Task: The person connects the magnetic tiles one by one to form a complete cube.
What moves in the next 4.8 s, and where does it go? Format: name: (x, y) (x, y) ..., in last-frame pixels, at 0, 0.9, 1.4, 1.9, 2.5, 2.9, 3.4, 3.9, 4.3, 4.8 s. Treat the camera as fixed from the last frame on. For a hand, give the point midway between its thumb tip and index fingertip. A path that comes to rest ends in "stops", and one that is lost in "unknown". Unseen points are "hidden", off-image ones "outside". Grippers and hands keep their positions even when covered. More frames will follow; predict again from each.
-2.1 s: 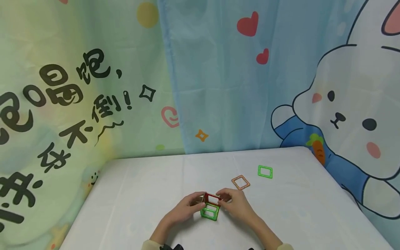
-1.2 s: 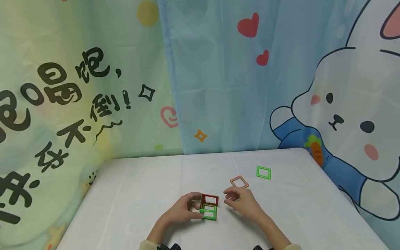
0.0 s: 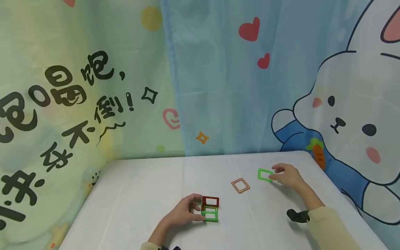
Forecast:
green square magnetic tile: (266, 175) (265, 175) (265, 175) (267, 175) (261, 172) (249, 179) (234, 187) (229, 195) (227, 201) (223, 203)
right hand: (279, 170) (278, 171) (279, 171) (281, 170) (274, 167) (262, 175) (249, 182) (244, 190) (241, 195) (238, 198)

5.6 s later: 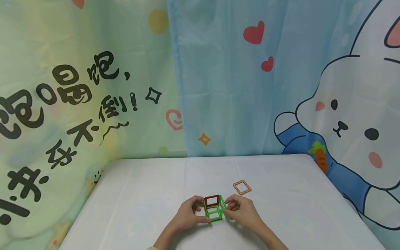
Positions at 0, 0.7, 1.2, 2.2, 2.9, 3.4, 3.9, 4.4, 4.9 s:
left hand: (221, 204) (221, 204) (221, 203) (223, 191) (222, 192) (221, 200) (221, 201) (220, 205) (220, 201)

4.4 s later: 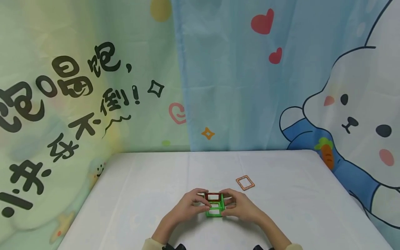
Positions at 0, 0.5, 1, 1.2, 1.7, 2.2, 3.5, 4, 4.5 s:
orange square magnetic tile: (245, 183) (245, 183) (245, 183) (245, 183) (245, 183) (245, 183) (236, 181) (221, 187) (215, 194)
right hand: (231, 197) (231, 198) (230, 198) (239, 191) (259, 176) (257, 178) (248, 178) (235, 184) (229, 191)

